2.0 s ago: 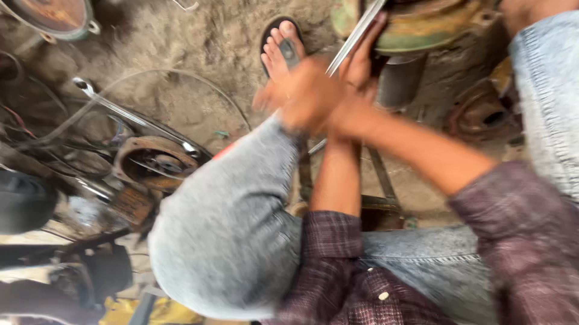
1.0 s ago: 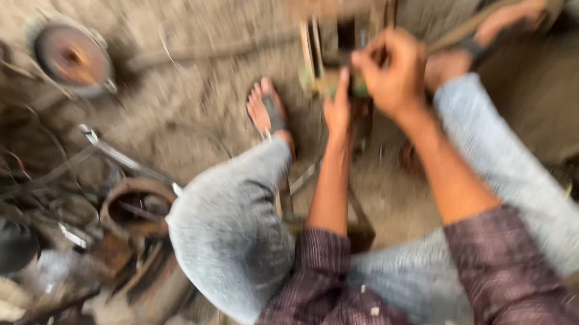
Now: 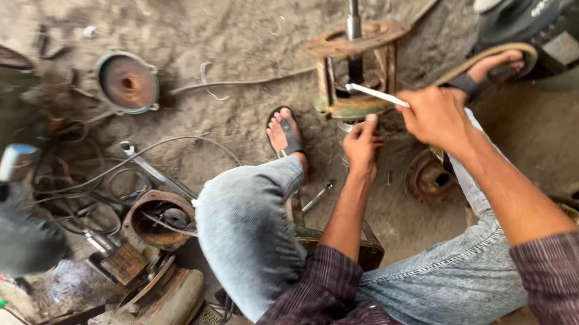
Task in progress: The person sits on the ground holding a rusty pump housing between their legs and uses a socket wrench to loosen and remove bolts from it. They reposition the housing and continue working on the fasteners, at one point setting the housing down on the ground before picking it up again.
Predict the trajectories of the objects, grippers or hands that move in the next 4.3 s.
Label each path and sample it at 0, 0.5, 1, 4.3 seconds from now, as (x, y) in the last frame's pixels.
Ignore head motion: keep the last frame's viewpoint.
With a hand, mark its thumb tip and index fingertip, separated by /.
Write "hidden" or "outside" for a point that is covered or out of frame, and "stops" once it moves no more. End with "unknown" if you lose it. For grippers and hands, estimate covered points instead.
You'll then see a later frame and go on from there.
rusty pump housing with rotor shaft: (357, 90) (353, 110) (355, 112) (368, 107)
small silver ring wrench: (382, 96) (360, 90) (355, 95) (391, 88)
left hand: (368, 116)/(371, 123) (348, 121)/(346, 122) (357, 121)/(348, 117) (334, 112)/(336, 113)
right hand: (400, 107)/(401, 105) (379, 99)/(375, 95) (369, 106)/(373, 104) (465, 63)/(454, 88)

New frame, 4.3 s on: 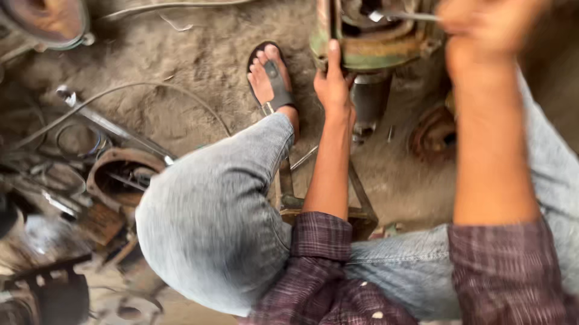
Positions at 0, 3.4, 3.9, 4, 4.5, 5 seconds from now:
rusty pump housing with rotor shaft: (375, 41) (340, 41) (360, 27) (350, 22) (352, 45) (334, 47)
small silver ring wrench: (416, 16) hidden (413, 77) stops
right hand: outside/(501, 19) outside outside outside (327, 34)/(355, 23) (388, 19)/(389, 12)

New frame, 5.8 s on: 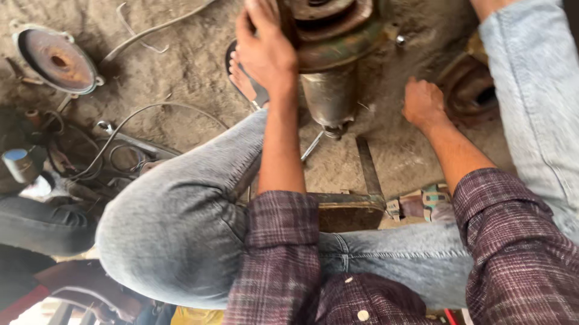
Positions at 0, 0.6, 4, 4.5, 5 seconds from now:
rusty pump housing with rotor shaft: (327, 38) (335, 31) (357, 26) (363, 29) (364, 22)
left hand: (254, 2)/(249, 5) (266, 1)/(265, 4) outside/(304, 7) outside/(313, 10) outside/(292, 9)
right hand: (408, 106)/(416, 92) (418, 99)/(425, 84) unknown

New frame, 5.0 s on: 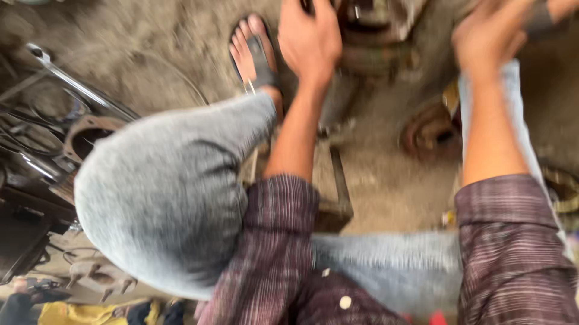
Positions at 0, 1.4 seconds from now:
rusty pump housing with rotor shaft: (371, 41) (372, 21)
left hand: outside/(308, 1) (356, 28)/(360, 36)
right hand: outside (433, 70)/(453, 33)

